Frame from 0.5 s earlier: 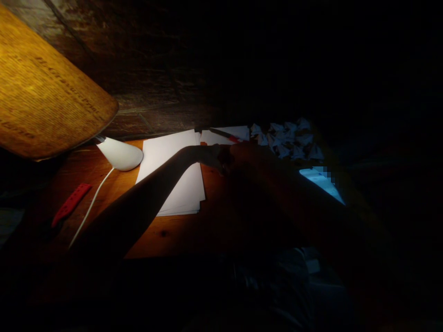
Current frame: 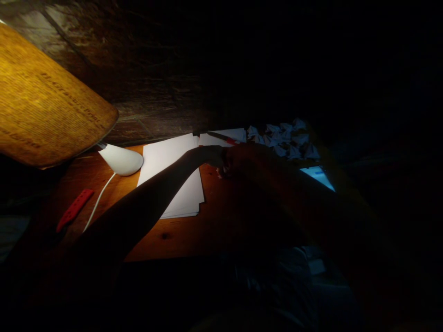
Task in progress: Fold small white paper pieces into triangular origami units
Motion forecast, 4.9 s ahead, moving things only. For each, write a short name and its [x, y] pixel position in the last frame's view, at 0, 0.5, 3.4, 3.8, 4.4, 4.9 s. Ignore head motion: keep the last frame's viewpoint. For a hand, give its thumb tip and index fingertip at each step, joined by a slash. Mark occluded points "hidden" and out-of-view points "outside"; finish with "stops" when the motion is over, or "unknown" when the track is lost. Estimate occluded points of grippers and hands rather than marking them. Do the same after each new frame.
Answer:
right hand: [228, 176]/[223, 172] [230, 171]/[228, 165] [217, 168]/[217, 161] [227, 168]/[226, 165] [230, 175]/[231, 168] [230, 171]/[227, 169]

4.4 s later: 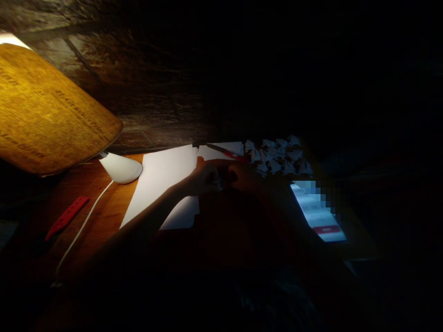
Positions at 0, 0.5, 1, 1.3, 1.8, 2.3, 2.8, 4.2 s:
small folded white paper piece: [223, 179] [223, 182] [220, 182] [217, 180] [216, 185] [217, 181] [218, 175] [215, 176]
left hand: [218, 188]/[214, 181] [218, 187]/[220, 188] [218, 185]/[222, 180] [216, 181]/[219, 179] [220, 178]/[215, 180] [222, 181]/[217, 179] [223, 179]/[219, 184] [221, 179]/[216, 185]
right hand: [227, 187]/[228, 181] [227, 184]/[225, 181] [223, 179]/[225, 179] [223, 175]/[224, 176] [219, 177]/[222, 181] [220, 176]/[220, 180] [222, 172]/[221, 175] [220, 177]/[214, 178]

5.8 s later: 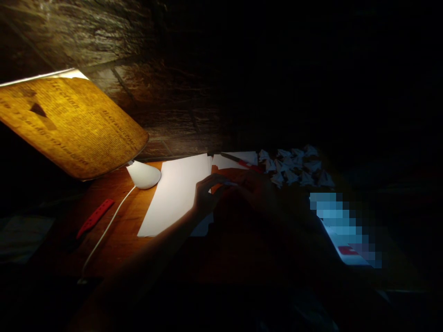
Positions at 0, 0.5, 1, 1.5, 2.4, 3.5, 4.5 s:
left hand: [231, 183]/[231, 183] [230, 184]/[231, 186] [230, 184]/[229, 187] [229, 185]/[231, 187] [222, 185]/[227, 184] [228, 184]/[220, 190] [227, 183]/[222, 186]

